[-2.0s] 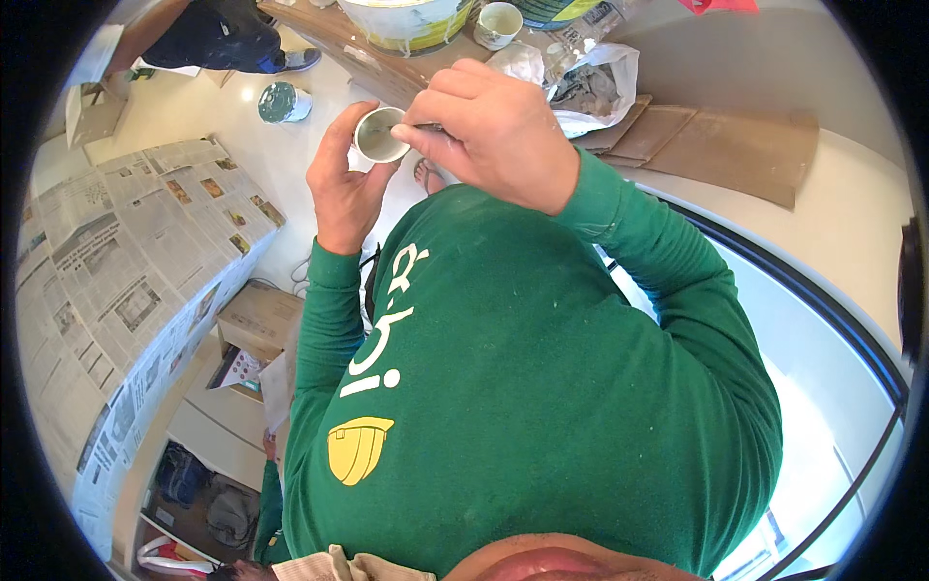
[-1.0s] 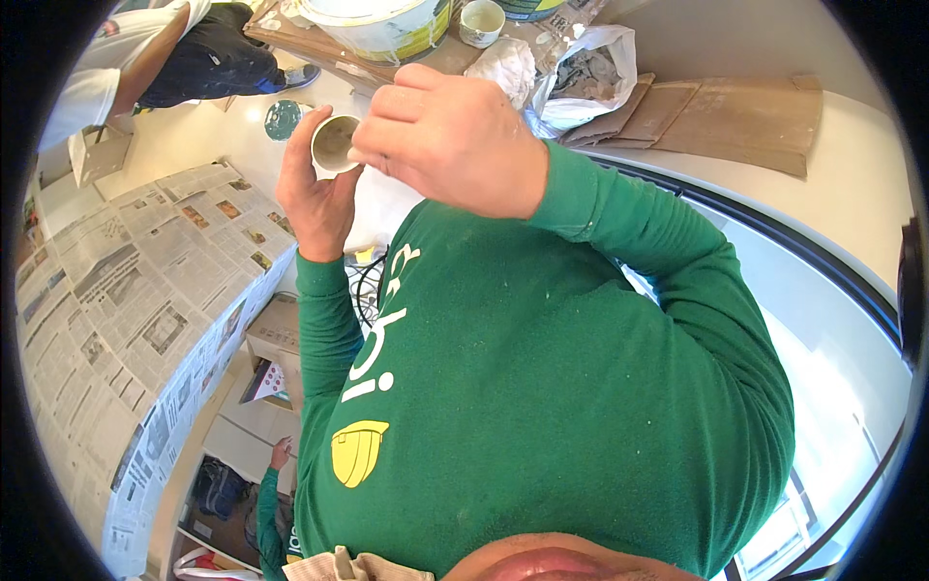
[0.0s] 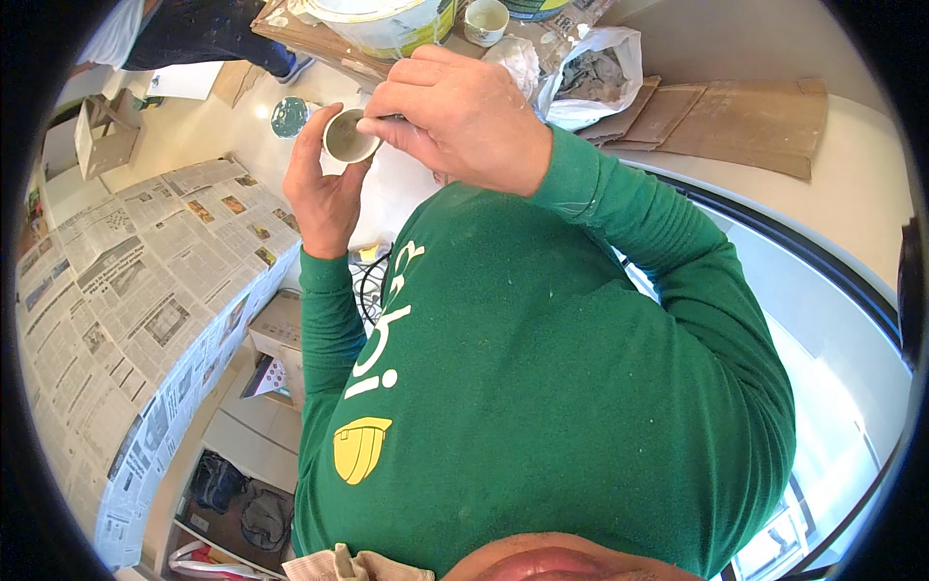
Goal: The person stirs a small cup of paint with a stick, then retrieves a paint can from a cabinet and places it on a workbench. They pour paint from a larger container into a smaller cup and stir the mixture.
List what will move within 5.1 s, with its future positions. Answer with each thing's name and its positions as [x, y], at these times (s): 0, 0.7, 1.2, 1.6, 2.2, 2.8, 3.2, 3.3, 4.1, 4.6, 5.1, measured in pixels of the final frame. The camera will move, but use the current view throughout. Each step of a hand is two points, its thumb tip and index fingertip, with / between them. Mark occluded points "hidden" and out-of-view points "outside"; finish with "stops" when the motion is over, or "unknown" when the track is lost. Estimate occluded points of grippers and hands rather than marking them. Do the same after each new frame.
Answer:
tall white container with cup-shaped top: [350, 138] [346, 138] [343, 136] [346, 136] [347, 141] [356, 141] [367, 138] [367, 136] [365, 141] [374, 130] [383, 126]
thin black paintbrush: [386, 118] [386, 118] [384, 111] [383, 107] [371, 134] [397, 132] [437, 100] [439, 101] [522, 79] [560, 72] [551, 77]
left hand: [368, 144]/[336, 106] [368, 146]/[335, 106] [366, 141]/[331, 104] [368, 142]/[333, 105] [370, 149]/[337, 109] [374, 150]/[344, 109] [384, 149]/[355, 110] [385, 147]/[355, 108] [386, 153]/[357, 112] [395, 139]/[365, 107] [405, 137]/[379, 103]
right hand: [370, 138]/[377, 121] [363, 133]/[374, 114] [365, 129]/[374, 111] [361, 125]/[372, 107] [391, 154]/[384, 138] [390, 142]/[389, 123] [444, 102]/[448, 89] [446, 103]/[452, 89] [381, 150]/[394, 133] [590, 70]/[584, 71] [570, 80]/[576, 78]

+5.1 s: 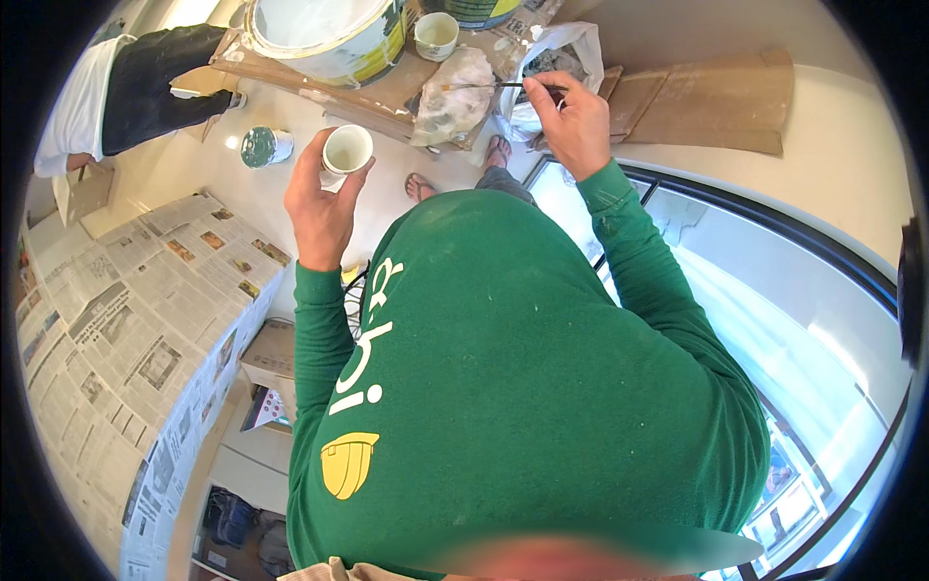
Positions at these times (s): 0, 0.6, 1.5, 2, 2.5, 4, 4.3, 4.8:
tall white container with cup-shaped top: [344, 154] [343, 155] [335, 154] [334, 162] [333, 161] [351, 177] stops
thin black paintbrush: [505, 84] [471, 131] [568, 64] outside outside stops
left hand: [366, 162]/[337, 131] [365, 164]/[333, 133] [354, 160]/[326, 132] [357, 168]/[324, 141] [351, 166]/[317, 139] [360, 190]/[329, 158] [362, 191]/[332, 157] [367, 191]/[337, 155]
right hand: [525, 85]/[532, 81] [488, 140]/[484, 123] [570, 81]/[565, 61] outside outside [374, 179]/[389, 166] [379, 178]/[393, 164] [390, 186]/[385, 172]

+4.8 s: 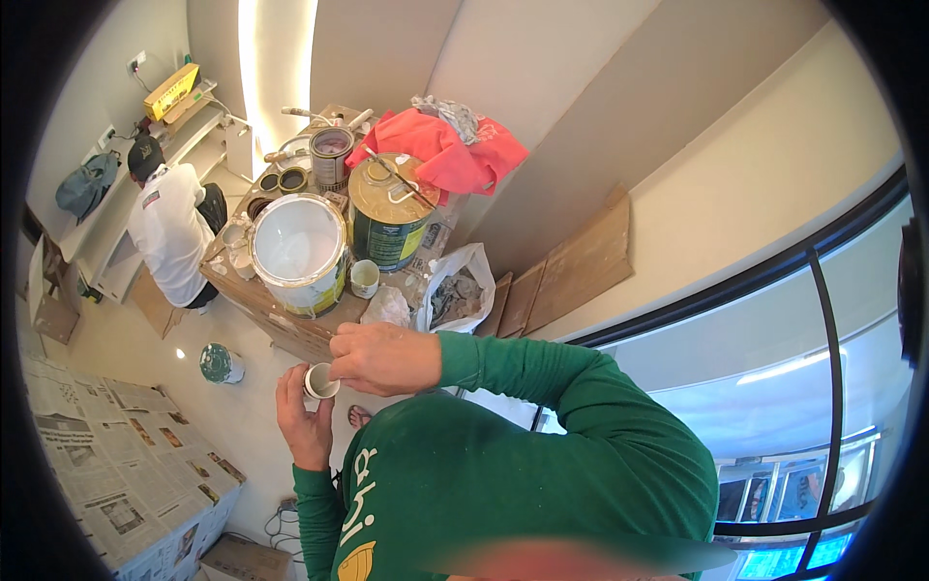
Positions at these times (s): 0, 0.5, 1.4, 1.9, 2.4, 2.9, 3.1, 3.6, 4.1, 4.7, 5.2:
right hand: [348, 387]/[343, 377] [334, 390]/[326, 382] [328, 383]/[320, 375] [330, 385]/[324, 377] stops

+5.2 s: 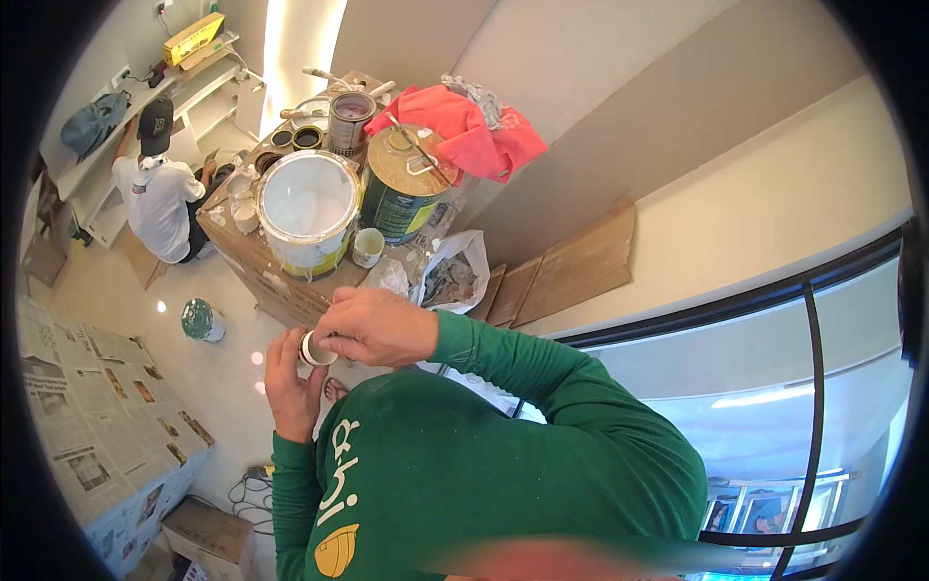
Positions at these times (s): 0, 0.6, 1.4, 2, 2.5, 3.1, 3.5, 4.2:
thin pale-handled paintbrush: hidden hidden [331, 332] [347, 342] hidden hidden hidden [335, 330]

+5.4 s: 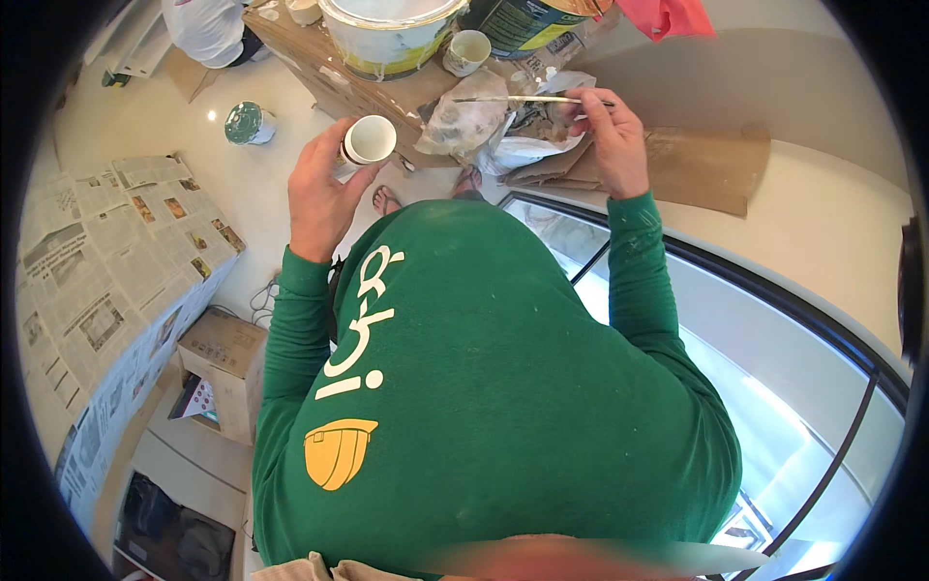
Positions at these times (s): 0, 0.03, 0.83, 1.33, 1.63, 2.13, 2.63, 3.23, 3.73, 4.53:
tall white container with cup-shaped top: [364, 145] [366, 146] [370, 151] [371, 137] [371, 85] hidden outside outside outside outside
thin pale-handled paintbrush: [531, 99] [529, 99] [523, 118] outside outside outside stops
left hand: [377, 163]/[353, 120] [377, 162]/[354, 120] [380, 169]/[355, 130] [395, 158]/[366, 116] [406, 98]/[365, 49] unknown
right hand: [586, 94]/[566, 93] [581, 95]/[562, 94] [550, 133]/[541, 123] [578, 7]/outside [561, 3]/outside [542, 24]/[553, 1] [544, 11]/[557, 2] [549, 4]/outside outside [498, 5]/outside

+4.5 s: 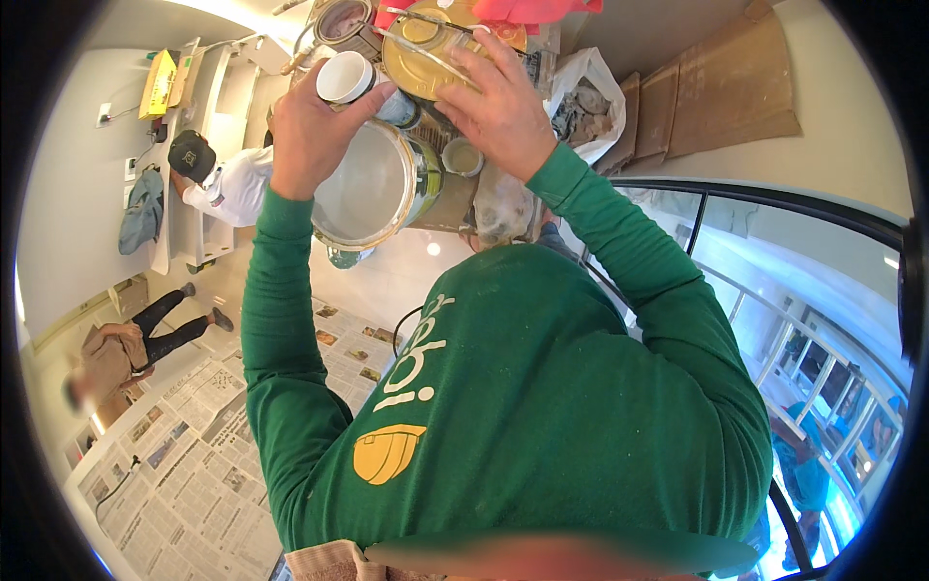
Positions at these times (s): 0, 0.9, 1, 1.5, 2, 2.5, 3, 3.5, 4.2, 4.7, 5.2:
tall white container with cup-shaped top: [366, 90] [373, 91] [375, 90] [361, 81] [374, 90] [402, 105] [401, 106] [387, 101] stops
left hand: [388, 90]/[362, 74] [398, 93]/[368, 75] [401, 91]/[370, 74] [394, 81]/[361, 62] [403, 86]/[369, 74] [428, 98]/[393, 83] [426, 105]/[387, 82] [416, 103]/[372, 75] [228, 207]/[209, 191] [246, 254]/[239, 236] [263, 264]/[253, 248]
right hand: [445, 111]/[442, 92] [454, 113]/[451, 92] [456, 111]/[453, 95] [453, 105]/[450, 92] [451, 108]/[447, 95] [452, 107]/[446, 92] [465, 109]/[453, 91] [462, 109]/[452, 90] [567, 165]/[582, 132] [564, 275]/[559, 262] [553, 287]/[542, 278]

